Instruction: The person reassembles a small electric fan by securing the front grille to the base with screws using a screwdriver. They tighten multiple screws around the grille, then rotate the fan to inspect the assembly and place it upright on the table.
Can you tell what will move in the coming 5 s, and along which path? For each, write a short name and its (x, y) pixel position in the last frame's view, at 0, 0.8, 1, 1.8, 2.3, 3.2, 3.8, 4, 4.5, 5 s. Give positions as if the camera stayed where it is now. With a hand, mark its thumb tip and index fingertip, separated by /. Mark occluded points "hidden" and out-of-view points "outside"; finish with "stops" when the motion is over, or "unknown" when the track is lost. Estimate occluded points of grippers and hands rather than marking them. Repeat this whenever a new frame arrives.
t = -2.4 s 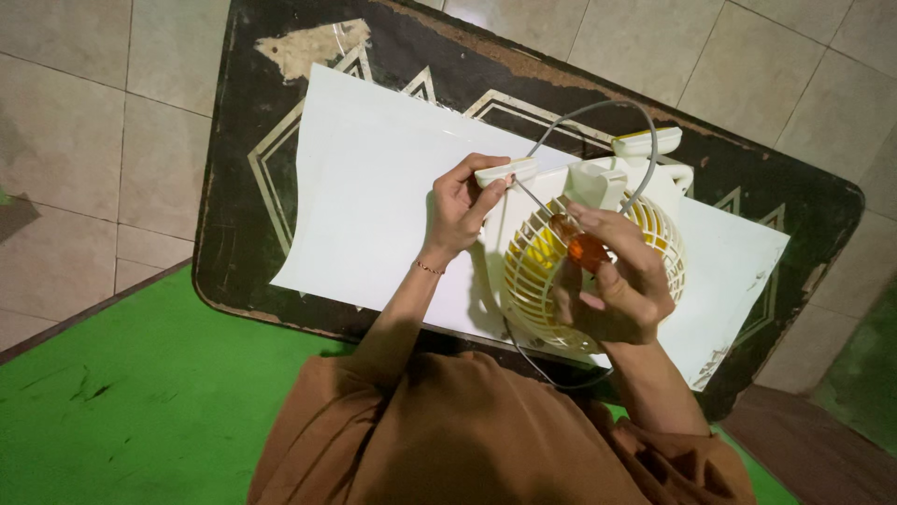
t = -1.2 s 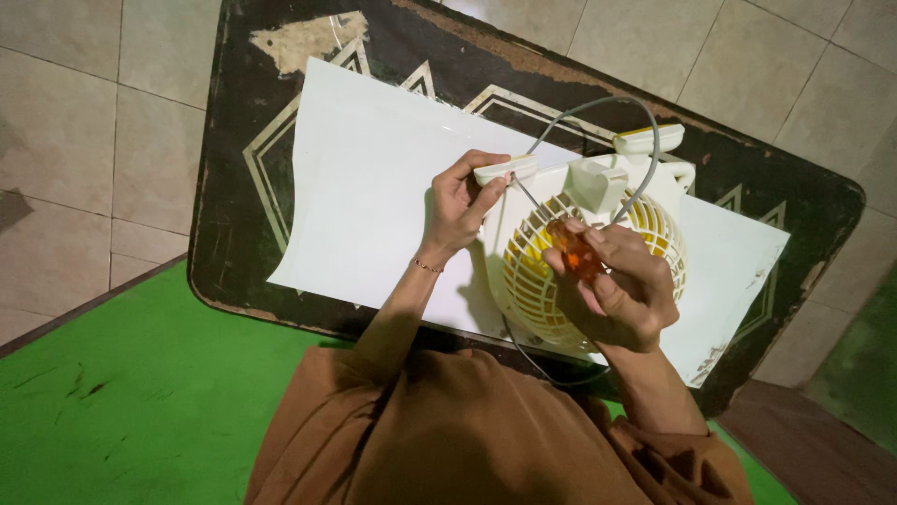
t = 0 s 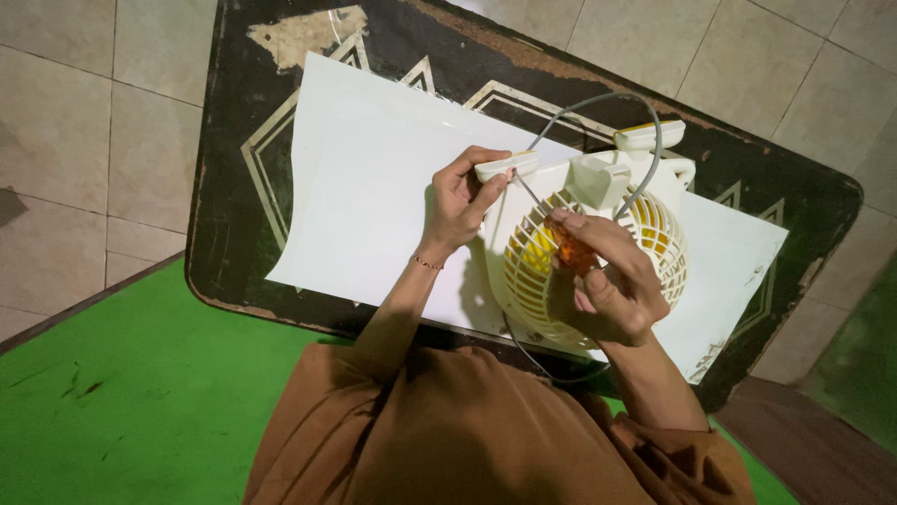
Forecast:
orange-handled screwdriver: (563, 236) (543, 201) (542, 193) (542, 195) (545, 197) (578, 210) (577, 217) (568, 221) (582, 221) (587, 215)
right hand: (570, 282)/(570, 256) (623, 242)/(574, 209) (632, 233)/(577, 212) (662, 246)/(564, 216) (608, 222)/(565, 187) (632, 273)/(594, 209) (627, 282)/(604, 226) (644, 270)/(585, 230) (640, 281)/(599, 223) (659, 289)/(615, 222)

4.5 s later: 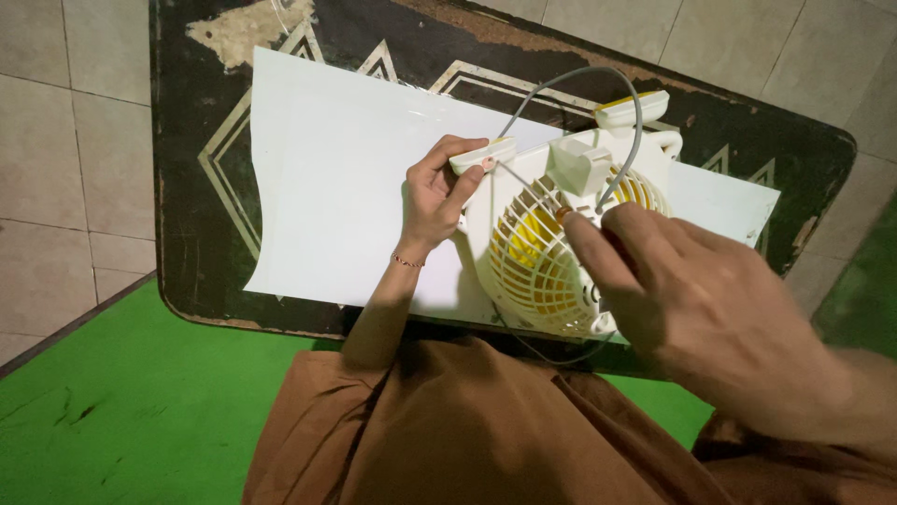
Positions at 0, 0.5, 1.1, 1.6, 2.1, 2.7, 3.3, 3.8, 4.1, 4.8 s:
orange-handled screwdriver: (559, 212) (564, 204) (552, 201) (525, 181) (516, 185) (532, 183) (545, 195) (538, 205) (548, 200) (551, 192)
right hand: (624, 270)/(576, 213) (644, 277)/(593, 211) (633, 261)/(579, 199) (604, 227)/(554, 173) (598, 228)/(550, 185) (607, 228)/(568, 176) (588, 232)/(609, 202) (625, 254)/(572, 188) (614, 257)/(602, 187) (627, 249)/(582, 185)

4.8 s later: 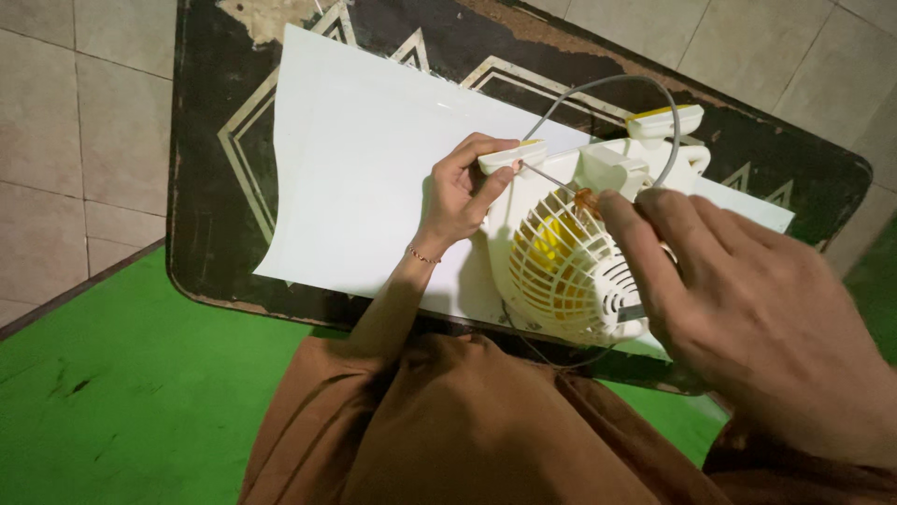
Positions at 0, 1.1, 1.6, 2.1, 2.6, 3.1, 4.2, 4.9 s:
small yellow and white electric fan: (591, 240) (588, 236) (591, 239) (587, 237) (589, 237) (590, 234) (594, 232) (583, 208)
orange-handled screwdriver: (583, 198) (585, 212) (587, 212) (578, 211) (573, 210) (568, 206) (599, 239) (700, 321)
left hand: (510, 172)/(516, 149) (505, 172)/(512, 148) (508, 173)/(514, 148) (506, 172)/(513, 147) (508, 169)/(514, 146) (508, 171)/(515, 147) (516, 177)/(515, 161) (473, 214)/(474, 217)
right hand: (658, 261)/(617, 193) (613, 265)/(645, 218) (611, 286)/(637, 210) (632, 266)/(617, 209) (629, 254)/(608, 200) (627, 251)/(601, 198) (611, 282)/(625, 256) (683, 313)/(706, 282)

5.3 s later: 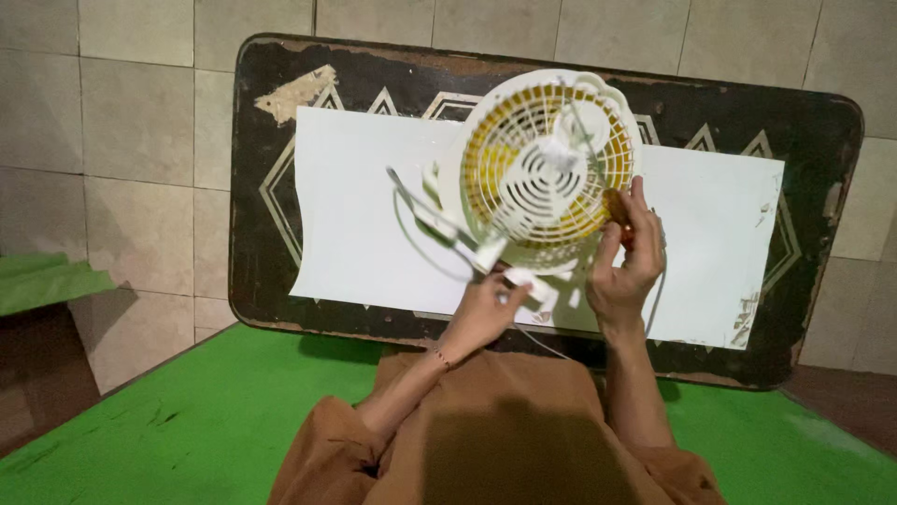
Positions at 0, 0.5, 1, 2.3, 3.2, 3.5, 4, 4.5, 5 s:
small yellow and white electric fan: (544, 175) (536, 175) (525, 164) (508, 176) stops
orange-handled screwdriver: (612, 201) (646, 226) (652, 238) (679, 274) stops
grey power cord with plug: (549, 348) (549, 348) (549, 348) (643, 336) (603, 315) (596, 322) (650, 320) (657, 281) (643, 253)
left hand: (526, 289)/(522, 279) (591, 295)/(593, 271) (580, 219)/(603, 192) (665, 336)/(649, 340) (585, 321)/(580, 326) (539, 344)/(523, 346) (607, 323)/(612, 341) (655, 241)/(652, 242) (639, 232)/(633, 203)
right hand: (617, 236)/(625, 202) (632, 250)/(650, 226) (633, 242)/(638, 255) (738, 273)/(763, 270) (722, 220)/(699, 195) (746, 205)/(736, 176) (667, 227)/(652, 194) (674, 245)/(645, 230) (640, 254)/(713, 231)

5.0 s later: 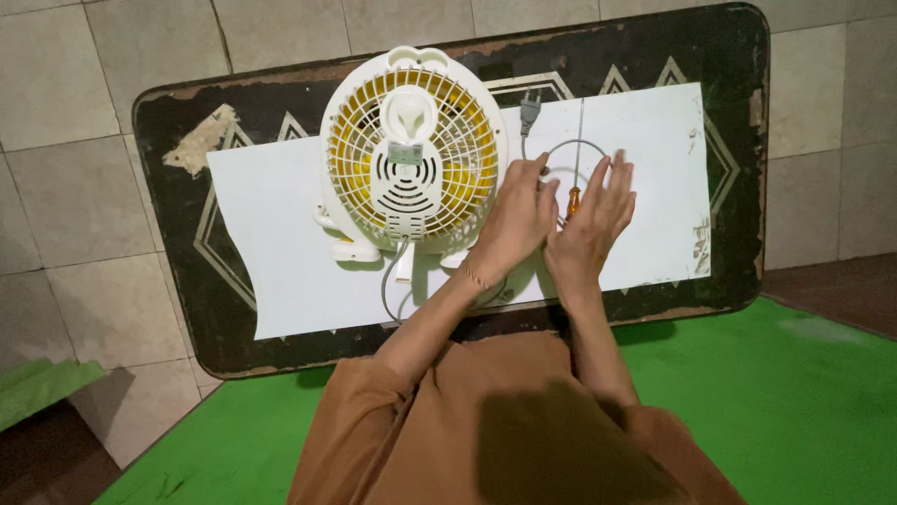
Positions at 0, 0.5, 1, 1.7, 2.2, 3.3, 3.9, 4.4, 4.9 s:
small yellow and white electric fan: (411, 159) (411, 159) (419, 157) (410, 150) (427, 142) (430, 134) (423, 150) (434, 141) (432, 91)
left hand: (556, 179)/(546, 155) (399, 195)/(352, 169) (363, 155)/(349, 139) (295, 173)/(311, 124) (345, 146)/(338, 108) (346, 217)/(317, 198) (328, 207)/(309, 202) (347, 132)/(306, 122) (282, 88)/(298, 92)
right hand: (568, 200)/(620, 157) (515, 185)/(527, 148) (504, 139)/(508, 111) (551, 103)/(522, 69) (538, 97)/(514, 71) (490, 100)/(460, 100) (512, 109)/(473, 107) (515, 116)/(476, 110) (544, 75)/(516, 68)

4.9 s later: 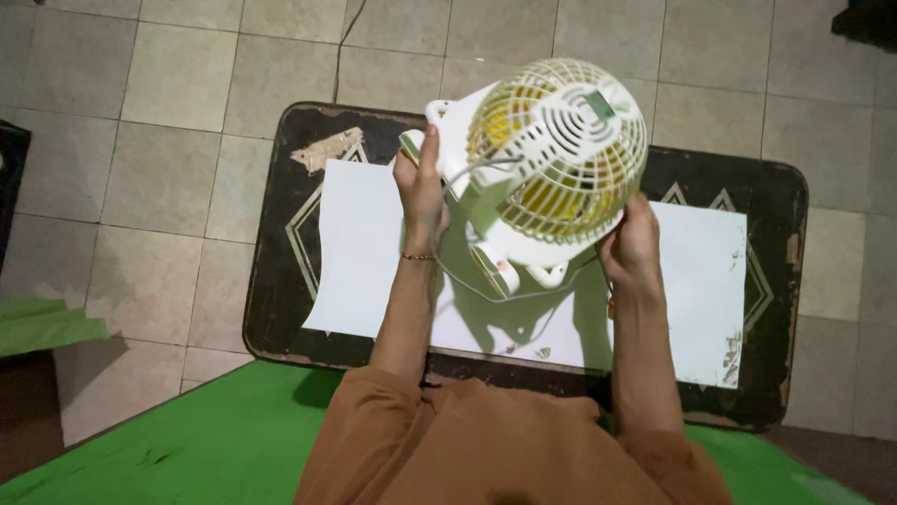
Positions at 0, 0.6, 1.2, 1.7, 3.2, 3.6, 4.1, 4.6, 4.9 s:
small yellow and white electric fan: (544, 166) (514, 157) (530, 152) (516, 158) (506, 151) (511, 157) (514, 157) (521, 161) (530, 163)
left hand: (431, 128)/(437, 135) (420, 166)/(448, 158) (428, 163)/(449, 164) (517, 279)/(449, 154) (421, 166)/(413, 142) (424, 162)/(420, 142) (430, 163)/(427, 140) (441, 165)/(433, 145) (452, 172)/(440, 148)
right hand: (630, 183)/(607, 172) (603, 150)/(609, 155) (617, 176)/(632, 160) (542, 212)/(559, 201) (601, 162)/(602, 145) (579, 208)/(592, 190) (556, 194)/(591, 137) (532, 204)/(572, 164) (522, 206)/(552, 182)

